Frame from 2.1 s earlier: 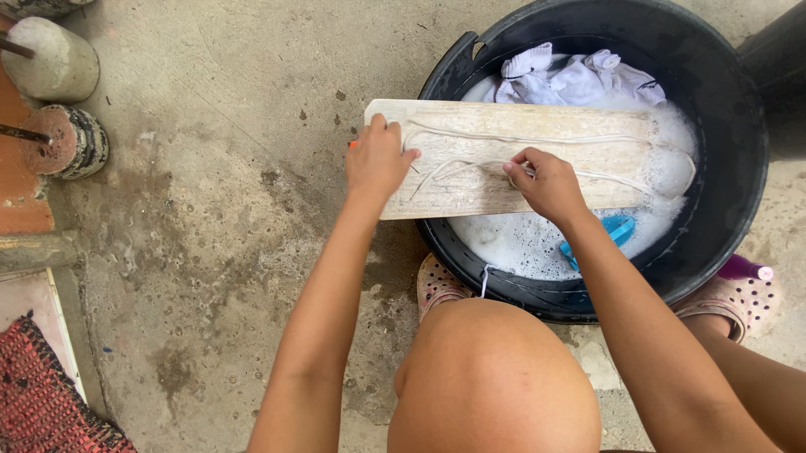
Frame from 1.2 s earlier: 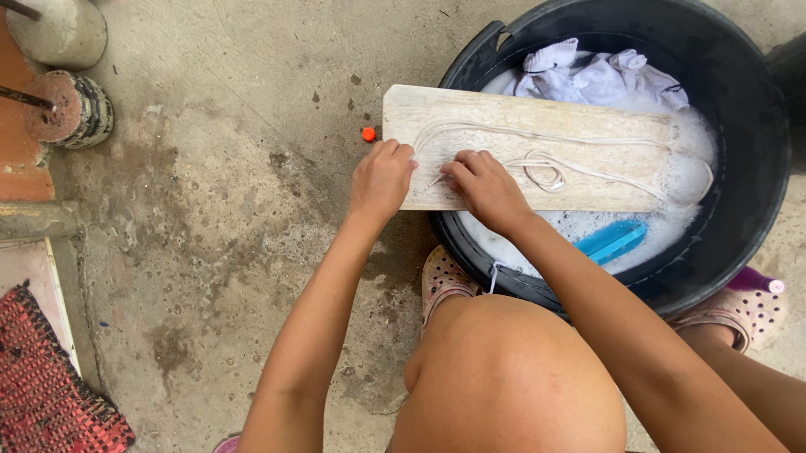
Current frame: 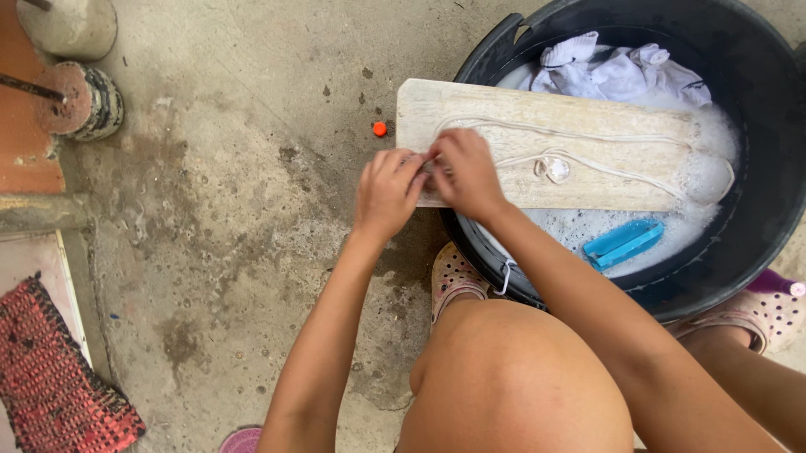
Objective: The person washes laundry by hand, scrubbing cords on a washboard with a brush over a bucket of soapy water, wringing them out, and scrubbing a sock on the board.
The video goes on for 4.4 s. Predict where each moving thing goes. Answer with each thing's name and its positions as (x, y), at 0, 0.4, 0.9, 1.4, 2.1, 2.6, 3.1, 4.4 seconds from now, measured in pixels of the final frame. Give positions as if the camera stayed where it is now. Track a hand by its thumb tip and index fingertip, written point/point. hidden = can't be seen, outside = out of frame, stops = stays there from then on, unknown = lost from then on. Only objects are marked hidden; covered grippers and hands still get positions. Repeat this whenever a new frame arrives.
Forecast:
blue scrub brush: (623, 243) (623, 243) (623, 243) (623, 243) (611, 248) (533, 201) (599, 162) (601, 152)
left hand: (421, 173)/(422, 163) (415, 157)/(418, 154) (414, 153)/(417, 149) (417, 152)/(416, 149) (414, 147)/(399, 125) (426, 146)/(392, 130) stops
right hand: (435, 165)/(436, 158) (548, 164)/(551, 153) (667, 157)/(692, 151) (713, 151)/(773, 123) (604, 267)/(604, 223) (517, 207)/(530, 178) (570, 160)/(614, 158) (579, 149)/(617, 147)

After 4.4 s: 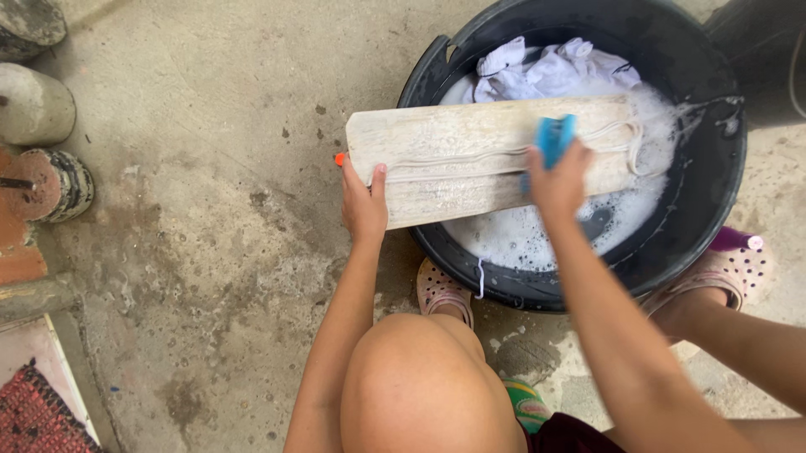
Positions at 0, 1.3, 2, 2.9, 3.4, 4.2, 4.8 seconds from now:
white shoelace cords: (504, 156) (499, 155) (525, 159) (489, 160) (499, 161) stops
blue scrub brush: (550, 148) (543, 136) (480, 143) (543, 160) (544, 243) (552, 234) (510, 248)
left hand: (383, 169)/(349, 156) (382, 166)/(351, 154) (384, 161)/(349, 150) (417, 175)/(417, 154) (449, 177)/(452, 166) (425, 181)/(423, 179) (373, 156)/(331, 153)
right hand: (530, 148)/(565, 141) (520, 136)/(552, 126) (456, 152)/(486, 131) (524, 156)/(547, 141) (536, 266)/(543, 225) (547, 259)/(550, 216) (499, 246)/(492, 242)

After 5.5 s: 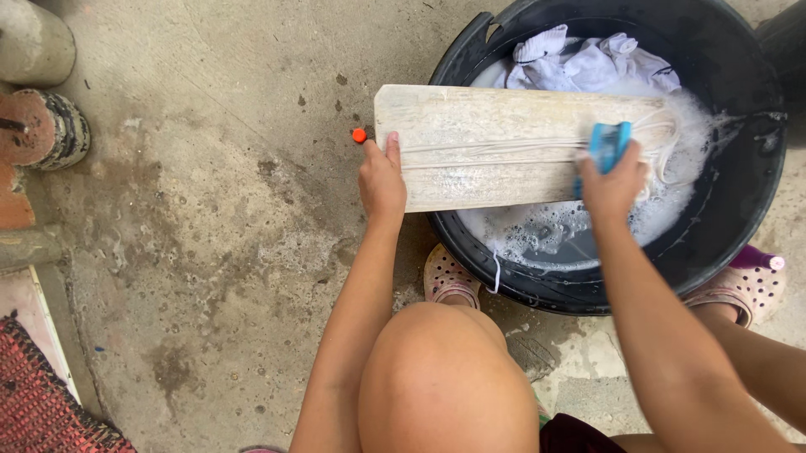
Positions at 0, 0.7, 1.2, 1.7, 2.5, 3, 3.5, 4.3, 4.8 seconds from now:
white shoelace cords: (529, 150) (542, 150) (548, 148) (545, 148) (553, 147) (535, 152) (534, 154) (536, 149) (557, 148)
blue scrub brush: (604, 154) (568, 181) (575, 199) (566, 201) (531, 183) (530, 233) (540, 233) (451, 146) (504, 135)
left hand: (392, 137)/(386, 157) (480, 164)/(485, 155) (464, 162)/(468, 160) (464, 168)/(466, 168) (408, 169)/(405, 163) (392, 164)/(386, 128) (431, 170)/(422, 131) (425, 169)/(416, 130) (424, 169)/(415, 130)
right hand: (581, 158)/(617, 145) (550, 183)/(577, 163) (555, 199)/(581, 183) (547, 204)/(580, 185) (515, 203)/(542, 161) (526, 254)/(521, 208) (530, 246)/(523, 219) (446, 170)/(463, 135) (491, 146)/(516, 126)

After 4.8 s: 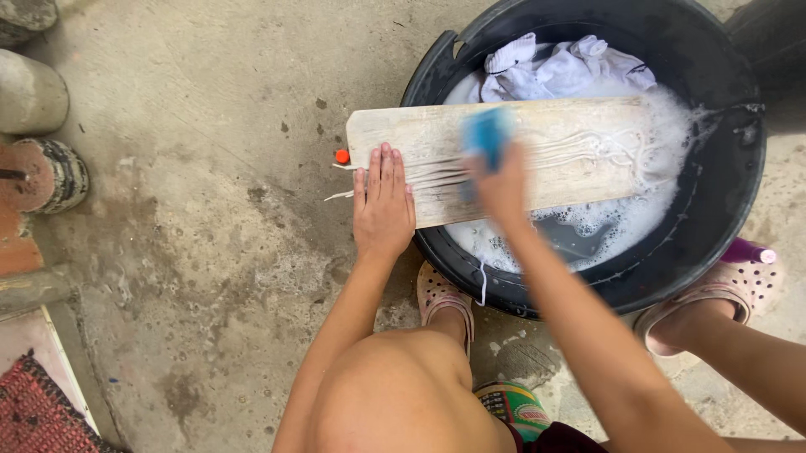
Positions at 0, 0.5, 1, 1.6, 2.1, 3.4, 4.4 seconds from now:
white shoelace cords: (535, 156) (501, 163) (503, 159) (499, 161) (524, 158) (460, 173) (466, 168)
blue scrub brush: (485, 145) (577, 127) (621, 131) (646, 130) (550, 247) (598, 153) (531, 151)
left hand: (406, 188)/(394, 151) (404, 191)/(390, 155) (407, 190)/(392, 153) (402, 190)/(388, 153) (509, 177)/(513, 141) (448, 185)/(439, 148) (446, 189)/(436, 149)
right hand: (473, 157)/(496, 134) (557, 132)/(584, 122) (592, 132)/(624, 121) (627, 131)/(665, 119) (543, 238)/(577, 242) (575, 158)/(603, 152) (517, 168)/(535, 131)

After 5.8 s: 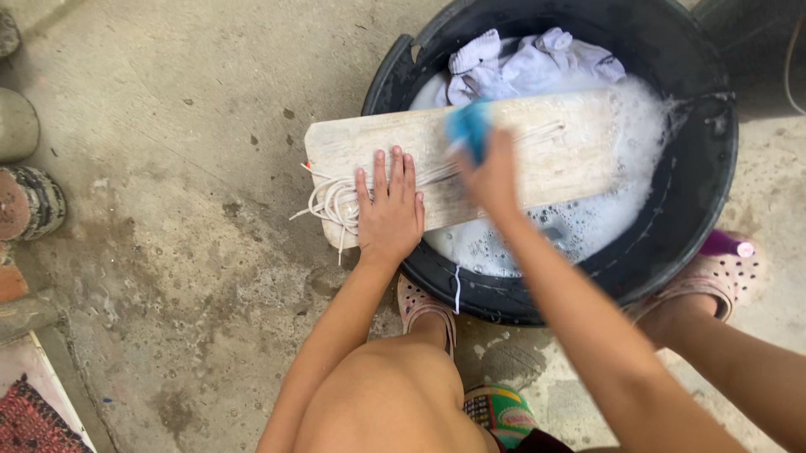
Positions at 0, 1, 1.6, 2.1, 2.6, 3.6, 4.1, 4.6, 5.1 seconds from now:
white shoelace cords: (431, 175) (431, 175) (424, 177) (431, 174) (427, 180) (460, 162) (442, 165) stops
blue scrub brush: (469, 133) (563, 110) (533, 125) (613, 123) (520, 240) (428, 179) (418, 184) (409, 183) (418, 177)
left hand: (418, 196)/(404, 155) (416, 199)/(404, 159) (417, 200)/(405, 159) (417, 201)/(405, 160) (414, 198)/(403, 158) (399, 203)/(382, 167) (395, 205)/(378, 167) (398, 203)/(381, 165) (401, 199)/(385, 162)
right hand: (458, 147)/(480, 122) (547, 114)/(586, 92) (522, 132)/(544, 121) (588, 130)/(628, 102) (518, 264)/(511, 224) (419, 198)/(442, 159) (409, 201)/(434, 177) (413, 192)/(437, 167) (419, 191)/(443, 160)

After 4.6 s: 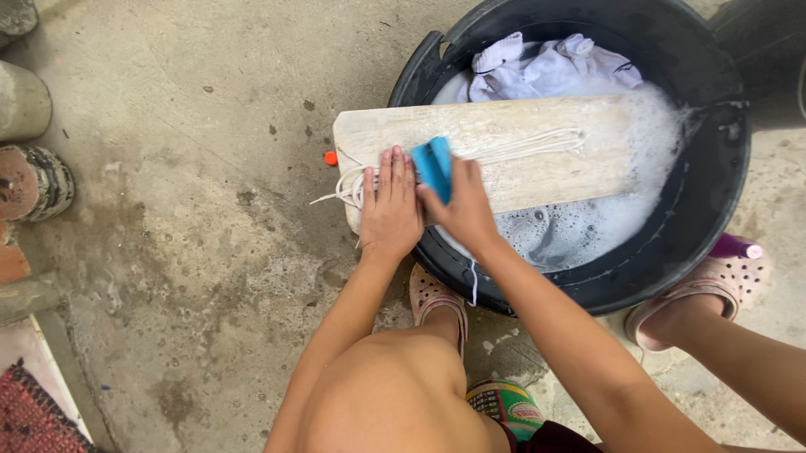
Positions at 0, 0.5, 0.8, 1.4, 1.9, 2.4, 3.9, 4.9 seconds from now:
white shoelace cords: (466, 154) (471, 152) (453, 158) (462, 169) (635, 245) outside (724, 207) (703, 221)
blue scrub brush: (433, 172) (443, 166) (615, 117) (568, 252) outside stops
left hand: (420, 192)/(406, 154) (423, 189)/(409, 151) (421, 192)/(409, 153) (427, 182)/(429, 168) (708, 243)/(702, 227) (720, 87)/(681, 105) (701, 79)/(724, 155) (737, 78)/(696, 171)
right hand: (434, 183)/(458, 160) (439, 183)/(465, 153) (585, 122)/(622, 114) (565, 213)/(623, 191) (586, 289)/(642, 177) outside (742, 227)/(687, 247) (751, 215)/(696, 234)

